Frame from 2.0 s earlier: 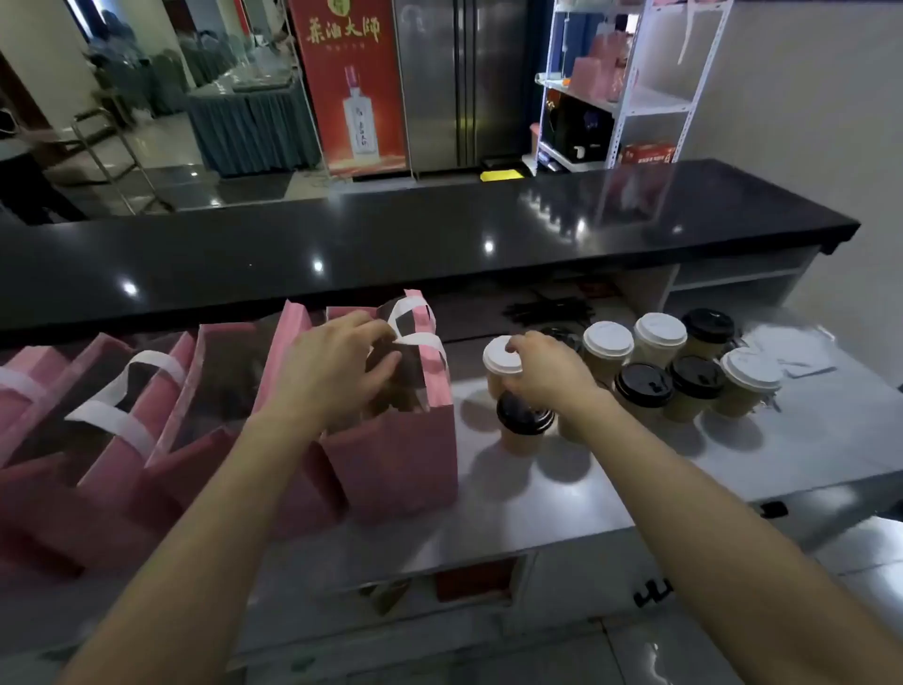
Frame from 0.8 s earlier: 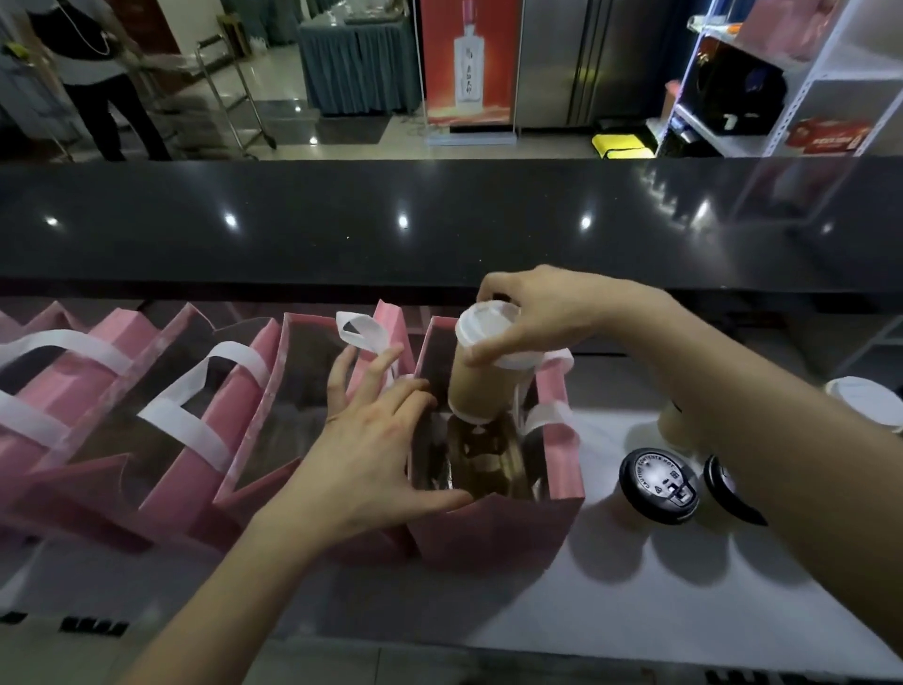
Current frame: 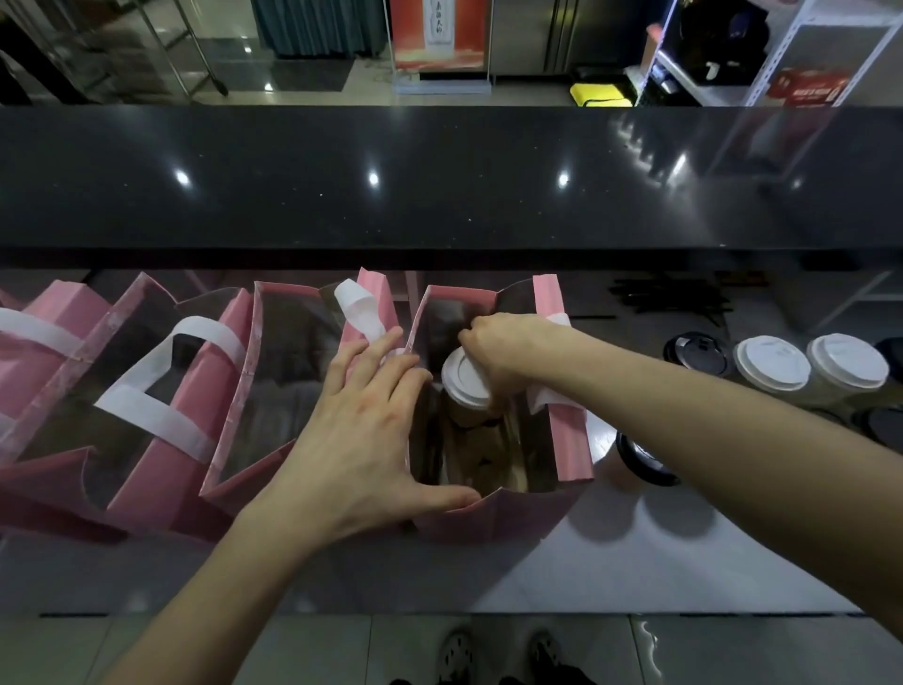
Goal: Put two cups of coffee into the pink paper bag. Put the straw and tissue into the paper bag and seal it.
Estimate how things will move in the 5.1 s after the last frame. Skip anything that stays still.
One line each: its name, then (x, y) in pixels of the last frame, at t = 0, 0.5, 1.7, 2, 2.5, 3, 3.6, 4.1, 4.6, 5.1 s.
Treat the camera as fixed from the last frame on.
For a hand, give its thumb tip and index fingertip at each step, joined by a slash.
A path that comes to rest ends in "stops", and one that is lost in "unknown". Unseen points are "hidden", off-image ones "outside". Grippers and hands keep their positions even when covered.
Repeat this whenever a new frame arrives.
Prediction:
coffee cup with black lid: (641, 465) (641, 465) (631, 452) (683, 282) (492, 317) (467, 443) (463, 437) hidden hidden hidden
left hand: (483, 487)/(426, 378) (481, 490)/(423, 385) (494, 344)/(520, 335) (473, 405)/(488, 403) (498, 499)/(425, 387) (484, 514)/(410, 394) (467, 475)/(430, 400) (687, 356)/(668, 316) (875, 362)/(843, 336) outside/(900, 343)
right hand: (488, 410)/(477, 355) (483, 413)/(475, 363) (637, 499)/(643, 422) (637, 305)/(710, 206) (475, 295)/(525, 265) (492, 472)/(455, 398) (474, 465)/(449, 401) (782, 328)/(760, 310) outside outside

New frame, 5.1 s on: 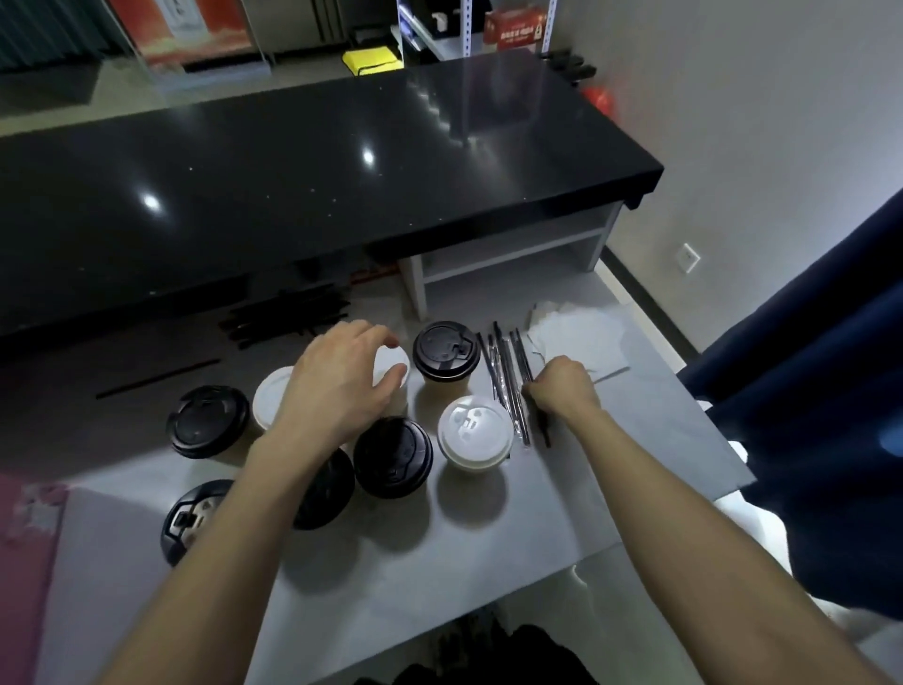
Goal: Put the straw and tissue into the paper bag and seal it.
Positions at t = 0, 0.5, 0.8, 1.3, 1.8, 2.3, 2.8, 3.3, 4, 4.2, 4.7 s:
wrapped black straws: (533, 388) (555, 339) (552, 327) (542, 328) (520, 326) (535, 327) (526, 318) (531, 310) (517, 291) (533, 288) (541, 284)
white tissues: (581, 339) (581, 339) (581, 339) (581, 339) (581, 339) (581, 339) (562, 331) (572, 320) (550, 306) (569, 312) (573, 323)
left hand: (401, 363)/(393, 343) (531, 310)/(522, 315) (535, 300)/(539, 313) (519, 305)/(530, 312) (534, 327)/(531, 339) (543, 353)/(538, 355) (553, 328)/(536, 325) (553, 307)/(548, 316) (522, 282)/(518, 290) (547, 293)/(545, 288) (559, 290)/(552, 310)
right hand: (531, 389)/(545, 391) (550, 342)/(555, 348) (580, 309)/(581, 312) (582, 335)/(581, 325) (586, 346)/(580, 351) (612, 341)/(608, 346) (595, 311)/(593, 308) (587, 306)/(587, 299) (613, 293)/(607, 283) (615, 289)/(593, 276) (574, 298)/(573, 299)

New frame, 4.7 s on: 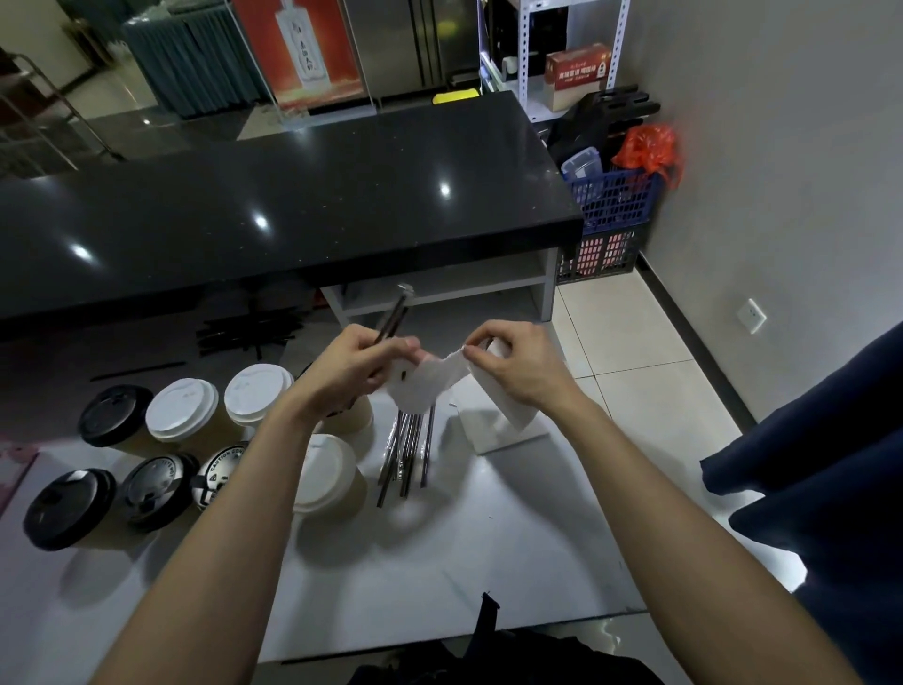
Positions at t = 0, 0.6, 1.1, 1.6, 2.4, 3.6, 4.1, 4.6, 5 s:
pink paper bag with white handles: hidden hidden hidden hidden hidden outside outside outside (36, 490)
wrapped black straws: (385, 332) (403, 350) (394, 323) (391, 340) (381, 349) (283, 292) (59, 357) outside outside
white tissues: (444, 377) (493, 357) (462, 347) (460, 355) (453, 362) (312, 297) (132, 315) outside outside
left hand: (415, 341)/(424, 359) (451, 348)/(438, 337) (436, 331)/(425, 329) (433, 334)/(432, 334) (418, 336)/(425, 341) (271, 305)/(263, 321) outside outside outside
right hand: (467, 349)/(467, 350) (498, 317)/(494, 315) (535, 316)/(509, 319) (481, 343)/(486, 312) (469, 350)/(463, 310) (281, 298)/(287, 304) (61, 320)/(69, 327) outside outside

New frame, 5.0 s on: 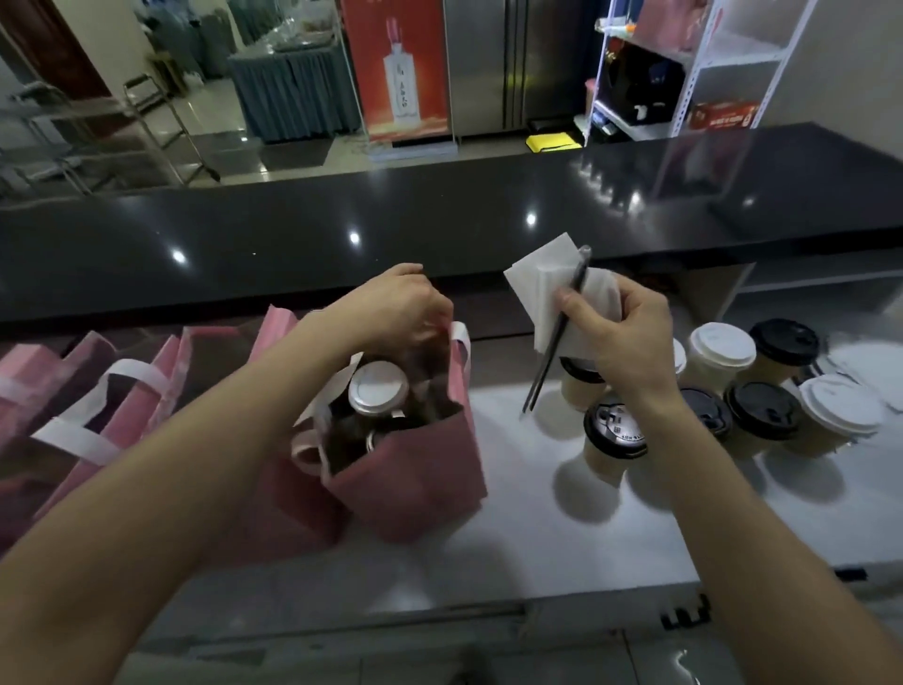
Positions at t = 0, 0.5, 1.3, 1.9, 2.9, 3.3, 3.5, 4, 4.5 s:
pink paper bag with white handles: (402, 438) (438, 413) (438, 403) (482, 435) (437, 422) (462, 425) (468, 427) (468, 404) (469, 404)
wrapped black straws: (556, 332) (559, 242) (491, 296) (481, 325) hidden hidden hidden hidden hidden
white tissues: (562, 292) (563, 199) (460, 285) (451, 325) hidden hidden hidden hidden hidden
left hand: (437, 331)/(443, 332) (459, 314)/(461, 283) (377, 351)/(369, 332) (394, 411)/(416, 332) (376, 366)/(360, 359) (392, 494)/(360, 408) (406, 472)/(379, 381) (394, 421)/(394, 363) (404, 381)/(383, 369)
right hand: (564, 291)/(569, 296) (574, 185)/(577, 200) (488, 286)/(489, 284) (471, 317)/(473, 316) (523, 333)/(518, 329) (567, 436)/(569, 396) (559, 442)/(553, 406) (551, 407)/(530, 358) (542, 376)/(557, 346)

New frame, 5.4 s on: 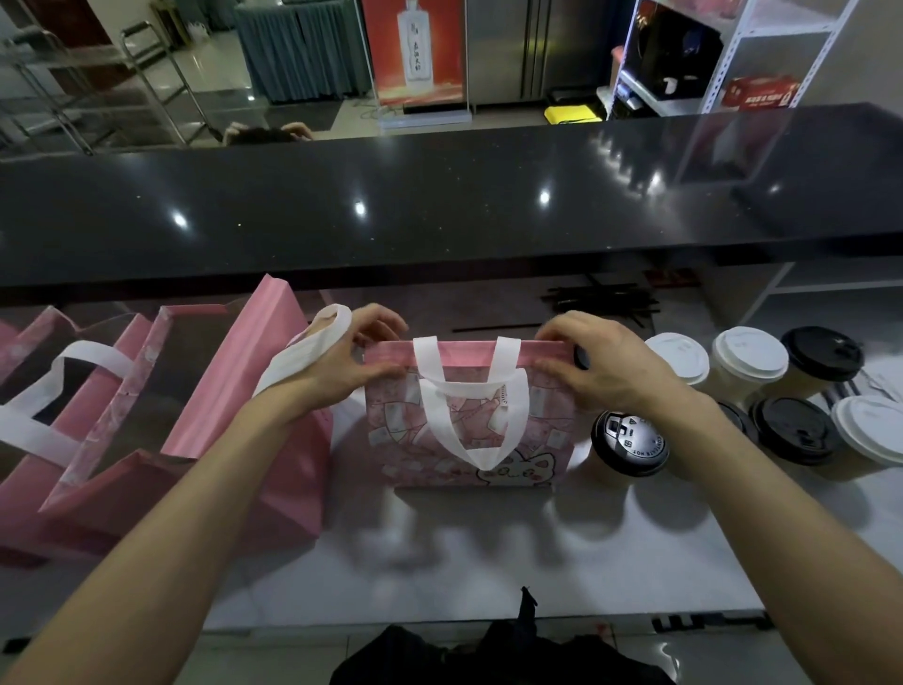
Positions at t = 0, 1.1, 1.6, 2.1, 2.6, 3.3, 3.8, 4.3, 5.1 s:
pink paper bag with white handles: (470, 414) (468, 419) (470, 425) (468, 420) (462, 416) (492, 422) (491, 420) (488, 404) (482, 391)
left hand: (407, 370)/(400, 337) (416, 297)/(427, 308) (455, 370)/(447, 361) (405, 371)/(408, 350) (363, 341)/(396, 340) (421, 492)/(402, 471) (423, 485)/(416, 495) (469, 521)/(418, 411) (465, 475)/(425, 408)
right hand: (538, 365)/(538, 341) (507, 281)/(515, 309) (476, 372)/(488, 367) (531, 370)/(544, 358) (548, 376)/(547, 371) (539, 487)/(548, 462) (557, 470)/(575, 483) (504, 527)/(559, 422) (495, 476)/(535, 404)

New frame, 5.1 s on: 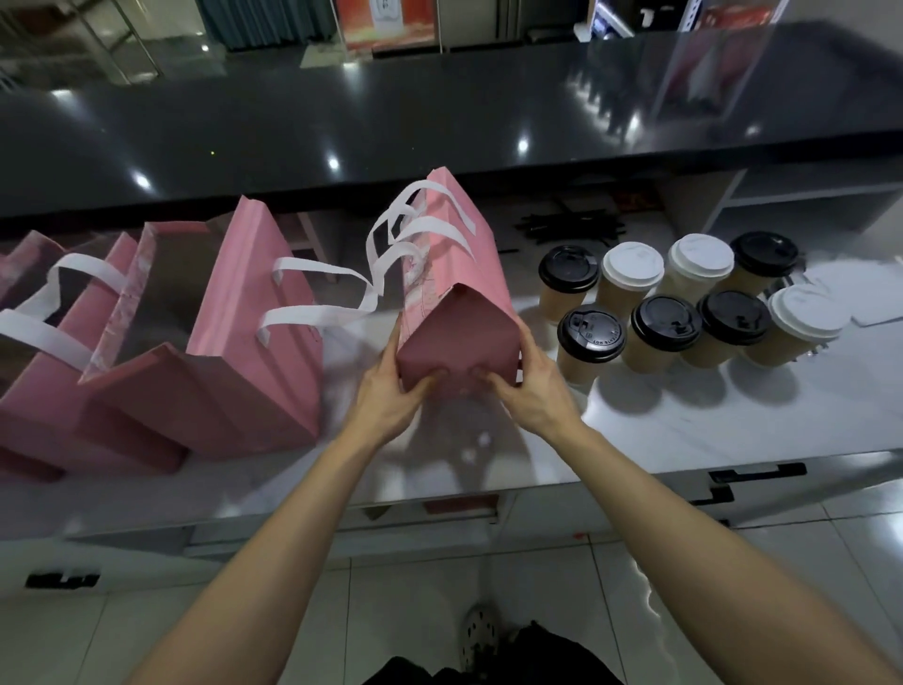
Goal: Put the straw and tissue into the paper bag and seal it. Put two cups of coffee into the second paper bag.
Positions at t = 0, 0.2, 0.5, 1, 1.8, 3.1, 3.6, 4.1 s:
pink paper bag with white handles: (456, 287) (477, 236) (613, 135) outside outside outside hidden hidden
pink paper bag with white handles: (212, 339) (212, 339) (212, 339) (212, 339) (212, 339) (212, 339) (237, 353) (261, 344)
left hand: (445, 370)/(406, 316) (460, 338)/(408, 257) (583, 202)/(519, 114) (848, 1)/outside (851, 22)/(830, 29) (532, 258)/(517, 226) (258, 267)/(263, 255) (80, 261)/(120, 259)
right hand: (471, 368)/(506, 305) (495, 332)/(537, 258) (616, 205)/(665, 133) outside outside (599, 257)/(598, 223) (367, 290)/(383, 271) (209, 296)/(257, 207)

